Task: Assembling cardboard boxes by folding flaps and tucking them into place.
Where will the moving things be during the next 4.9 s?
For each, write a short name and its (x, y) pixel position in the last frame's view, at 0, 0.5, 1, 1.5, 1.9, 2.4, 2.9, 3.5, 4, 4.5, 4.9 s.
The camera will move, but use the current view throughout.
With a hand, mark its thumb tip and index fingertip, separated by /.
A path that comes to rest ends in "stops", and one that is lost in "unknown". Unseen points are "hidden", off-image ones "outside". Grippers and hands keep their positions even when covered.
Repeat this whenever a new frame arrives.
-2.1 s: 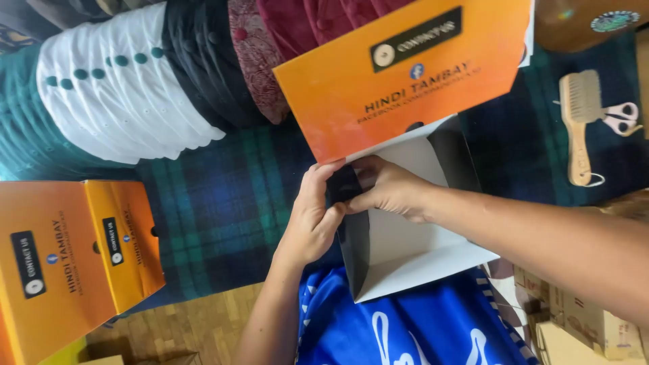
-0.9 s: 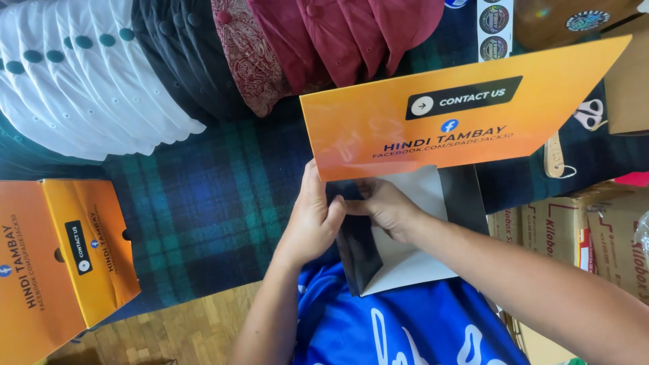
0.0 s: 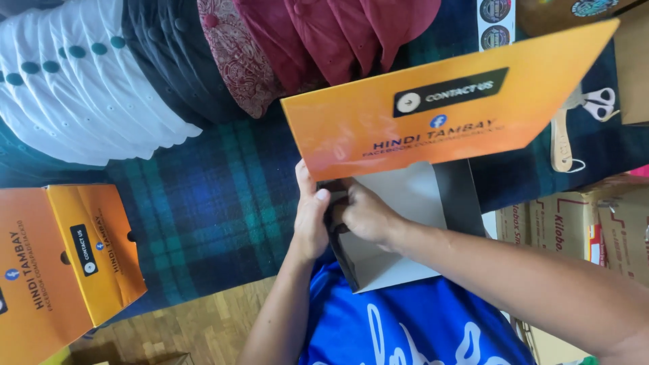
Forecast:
orange and black printed cardboard box: (401, 182) (401, 200) (374, 167) (372, 162) (380, 168) (384, 180) (370, 148) (376, 158) (386, 160) (383, 206) (391, 204)
left hand: (322, 191)/(320, 149) (337, 198)/(322, 155) (307, 176)/(287, 141) (303, 173)/(278, 137) (307, 170)/(310, 158) (323, 178)/(303, 144) (300, 179)/(287, 117) (308, 159)/(306, 142) (273, 123)/(255, 104) (337, 254)/(327, 253) (321, 262)/(337, 241)
right hand: (332, 218)/(318, 187) (316, 286)/(338, 261) (340, 249)/(326, 211) (359, 322)/(336, 242) (354, 260)/(334, 258) (353, 267)/(331, 251) (335, 247)/(327, 241) (356, 214)/(353, 196) (463, 145)/(481, 139) (463, 266)/(437, 241) (471, 246)/(430, 227)

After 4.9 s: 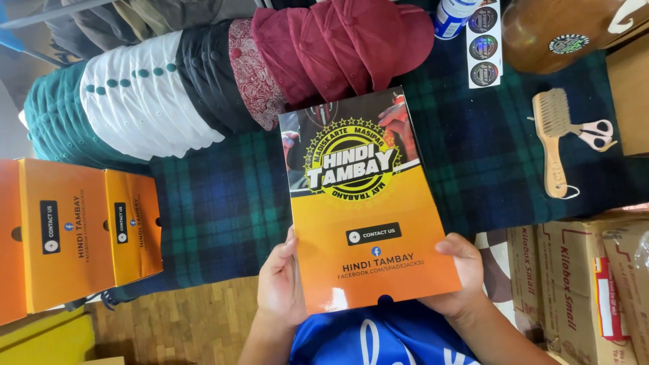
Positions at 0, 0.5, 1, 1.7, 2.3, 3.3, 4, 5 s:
orange and black printed cardboard box: (363, 198) (358, 195) (365, 191) (354, 171) (356, 154) (336, 175) (331, 161) (324, 128)
left hand: (297, 241)/(311, 223) (298, 241)/(307, 235) (311, 239)/(311, 236) (273, 230)/(261, 155) (312, 205)/(271, 128) (276, 236)/(263, 151) (296, 219)/(288, 161) (385, 206)/(394, 184)
right hand: (438, 244)/(402, 224) (421, 232)/(414, 213) (426, 228)/(417, 214) (441, 217)/(440, 208) (428, 140)/(431, 143) (451, 139)/(448, 147) (420, 129)/(426, 131) (403, 130)/(398, 82)

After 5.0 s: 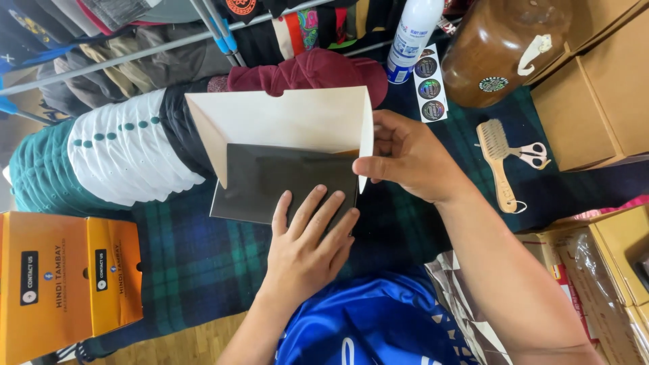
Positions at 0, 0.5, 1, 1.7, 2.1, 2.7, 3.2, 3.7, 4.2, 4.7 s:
orange and black printed cardboard box: (289, 167) (282, 173) (279, 174) (280, 178) (284, 187) (288, 191) (291, 183) (282, 188) stops
left hand: (350, 232)/(354, 212) (351, 232)/(351, 212) (347, 231)/(348, 206) (352, 232)/(343, 210) (338, 246)/(309, 221) (209, 197)/(174, 164) (200, 179)/(199, 196) (193, 192)/(202, 205) (192, 202)/(208, 209) (189, 207)/(188, 193)
right hand: (354, 166)/(349, 126) (344, 191)/(344, 129) (346, 196)/(353, 130) (337, 229)/(334, 156) (337, 232)/(341, 167) (352, 221)/(346, 161) (351, 217)/(351, 154) (341, 225)/(338, 160) stops

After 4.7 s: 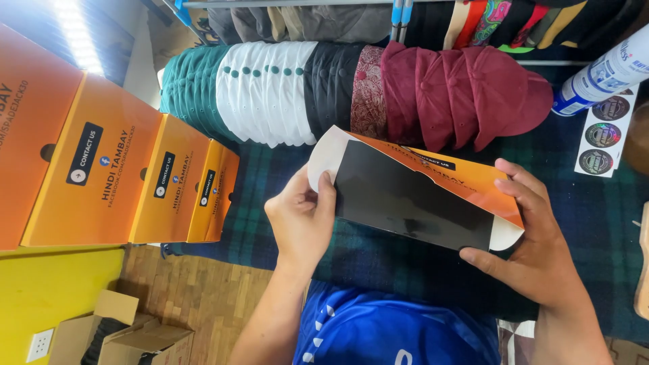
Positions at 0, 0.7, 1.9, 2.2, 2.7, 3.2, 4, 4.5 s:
orange and black printed cardboard box: (418, 195) (422, 205) (430, 198) (436, 201) (434, 217) (432, 216) (379, 192) (353, 195)
left hand: (323, 175)/(323, 160) (372, 255)/(348, 157) (385, 256)/(355, 187) (377, 237)/(375, 213) (372, 298)/(358, 260) (369, 236)/(357, 198) (305, 272)/(274, 203) (327, 283)/(304, 241)
right hand: (466, 254)/(499, 184) (497, 267)/(566, 233) (357, 286)/(377, 224) (522, 241)/(557, 190) (480, 297)/(508, 260) (478, 260)/(492, 204) (434, 188)/(417, 185) (425, 231)/(434, 186)

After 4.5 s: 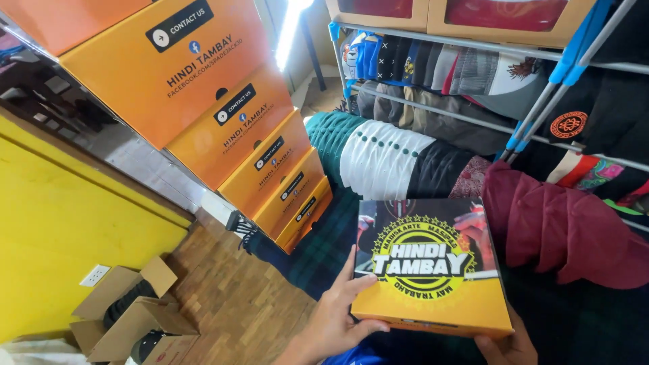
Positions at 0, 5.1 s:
right hand: (480, 334)/(502, 296) outside

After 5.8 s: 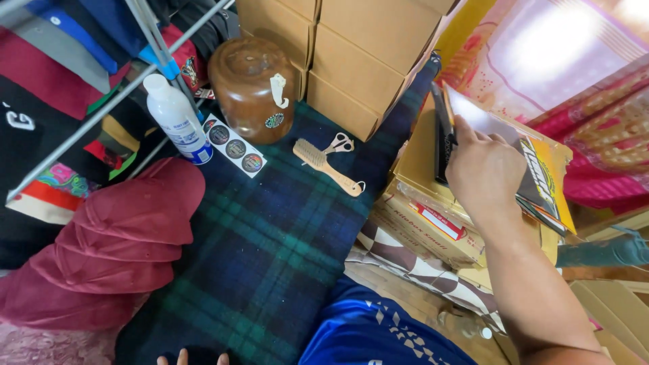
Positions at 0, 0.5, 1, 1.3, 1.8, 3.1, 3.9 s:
black and orange flat cardboard box: (512, 162) (446, 159) (248, 271) (252, 270) (251, 282) (246, 325) outside
right hand: (460, 152)/(459, 120) (431, 207)/(401, 179) (248, 339)/(232, 310) (276, 279)/(275, 244) (288, 288)/(280, 261) (287, 306)/(270, 299) (298, 245)/(265, 269)

